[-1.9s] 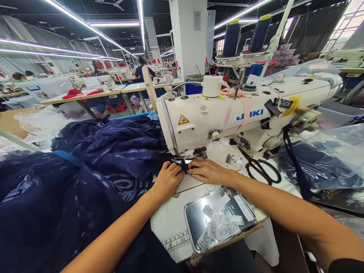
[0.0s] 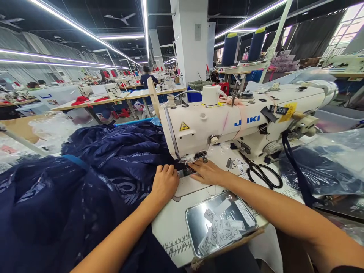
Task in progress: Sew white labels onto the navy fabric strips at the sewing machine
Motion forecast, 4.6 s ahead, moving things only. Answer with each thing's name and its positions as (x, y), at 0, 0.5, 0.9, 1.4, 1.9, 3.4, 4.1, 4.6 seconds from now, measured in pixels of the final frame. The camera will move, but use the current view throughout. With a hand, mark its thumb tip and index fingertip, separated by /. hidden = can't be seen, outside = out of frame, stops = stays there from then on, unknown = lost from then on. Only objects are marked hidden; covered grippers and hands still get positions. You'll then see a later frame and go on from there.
navy garment with fabric strip: (171, 162) (164, 155) (166, 155) (161, 154) (161, 154) (125, 167) (137, 150) (137, 150)
navy garment with fabric strip: hidden hidden hidden (160, 252) (160, 252) (141, 225) (154, 207) (179, 202)
left hand: (179, 174)/(177, 175) (176, 171)/(180, 167) (176, 170)/(179, 167) (178, 167)/(180, 165) (176, 168)/(178, 166) (155, 259)/(152, 264) (167, 232)/(161, 245) (200, 203)/(208, 189)
right hand: (190, 177)/(188, 165) (196, 178)/(197, 176) (190, 181)/(194, 176) (188, 183)/(191, 174) (196, 173)/(194, 169) (124, 182)/(132, 179) (176, 187)/(171, 181) (227, 209)/(226, 209)

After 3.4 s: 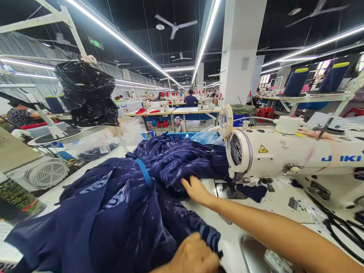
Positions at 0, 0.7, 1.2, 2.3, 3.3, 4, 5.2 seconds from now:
navy garment with fabric strip: (191, 167) (218, 155) stops
navy garment with fabric strip: (191, 226) (208, 213) (235, 219) (232, 210) (235, 211) (218, 183) (210, 191)
white label: hidden hidden hidden (288, 241) (271, 219) hidden hidden
left hand: (216, 267)/(207, 271) (233, 243)/(223, 254) (275, 228)/(281, 217) (268, 212)/(258, 211) (287, 225)/(276, 223) (255, 196)/(249, 201) (241, 206)/(240, 212)
right hand: (182, 179)/(184, 179) (235, 201)/(227, 194) (304, 252)/(303, 253) (289, 237)/(294, 244) (272, 217)/(278, 219) (274, 164)/(261, 159) (261, 197)/(260, 195)

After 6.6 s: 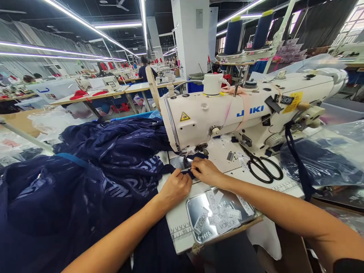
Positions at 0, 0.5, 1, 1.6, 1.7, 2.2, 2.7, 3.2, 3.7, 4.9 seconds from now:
navy garment with fabric strip: (166, 169) (164, 169) (163, 172) (164, 170) (164, 170) (165, 169) (158, 166) (162, 160) (167, 162) (171, 157)
white label: (185, 171) hidden hidden hidden hidden hidden hidden (188, 158) stops
left hand: (189, 179)/(188, 180) (186, 178)/(185, 182) (188, 181)/(192, 180) (189, 176)/(192, 177) (189, 175)/(192, 176) (190, 172)/(192, 174) (177, 174)/(181, 172) (180, 168)/(184, 163) (189, 170)/(186, 173) (177, 174)/(186, 168)
right hand: (192, 170)/(194, 175) (196, 179)/(192, 180) (197, 168)/(189, 167) (198, 165)/(188, 164) (198, 164)/(188, 164) (196, 162)/(188, 161) (196, 163)/(189, 161) (192, 172)/(187, 168) (195, 168)/(189, 170) (191, 174)/(187, 166)

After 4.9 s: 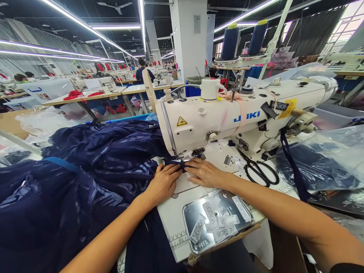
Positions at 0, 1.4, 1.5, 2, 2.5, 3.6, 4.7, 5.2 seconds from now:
navy garment with fabric strip: (168, 162) (160, 154) (160, 154) (159, 154) (157, 156) (133, 155) stops
navy garment with fabric strip: hidden (158, 236) (158, 236) (158, 236) (158, 236) (157, 248) (170, 189) (157, 200)
white label: hidden hidden hidden hidden hidden hidden (199, 230) (188, 201)
left hand: (174, 179)/(184, 173) (172, 167)/(177, 163) (172, 167)/(177, 163) (173, 166)/(177, 163) (173, 163)/(177, 160) (160, 246)/(168, 251) (186, 181)/(186, 183) (195, 193)/(194, 191)
right hand: (188, 179)/(184, 170) (200, 171)/(196, 174) (198, 173)/(196, 175) (197, 174)/(194, 176) (194, 174)/(192, 175) (201, 171)/(198, 166) (205, 227)/(204, 228) (196, 193)/(190, 193)

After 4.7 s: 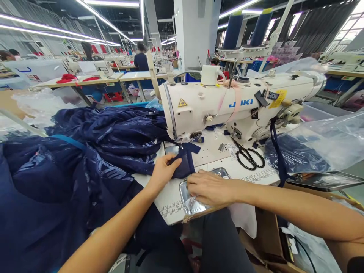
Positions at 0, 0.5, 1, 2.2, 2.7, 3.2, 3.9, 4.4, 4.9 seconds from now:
navy garment with fabric strip: (168, 165) (157, 171) (166, 170) (147, 143) (160, 158) stops
white label: (191, 199) (184, 173) (183, 166) hidden hidden hidden hidden hidden hidden
left hand: (182, 159)/(182, 162) (190, 166)/(189, 166) (189, 165)/(189, 169) (168, 146)/(170, 148) (185, 161)/(184, 165) (178, 163)/(177, 167) (178, 163)/(177, 167) (177, 163)/(179, 166) (180, 162)/(181, 161)
right hand: (196, 197)/(195, 198) (191, 167)/(186, 167) (190, 156)/(185, 157) (209, 128)/(206, 131) unknown

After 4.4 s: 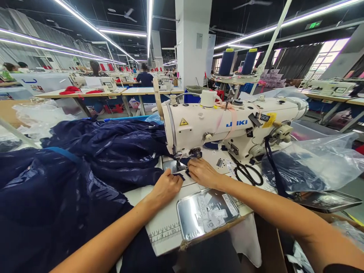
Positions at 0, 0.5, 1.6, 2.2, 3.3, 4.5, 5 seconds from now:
navy garment with fabric strip: (156, 176) (156, 175) (156, 174) (154, 178) (155, 177) (160, 164) (163, 162)
left hand: (177, 179)/(178, 182) (180, 179)/(181, 177) (173, 187)/(177, 187) (182, 177)/(183, 179) (185, 174)/(185, 170) (179, 170)/(179, 174) (173, 177)/(180, 174)
right hand: (190, 172)/(191, 174) (186, 173)/(190, 178) (190, 177)/(182, 176) (191, 168)/(181, 169) (189, 164)/(181, 165) (187, 171)/(182, 172) (186, 173)/(182, 173)

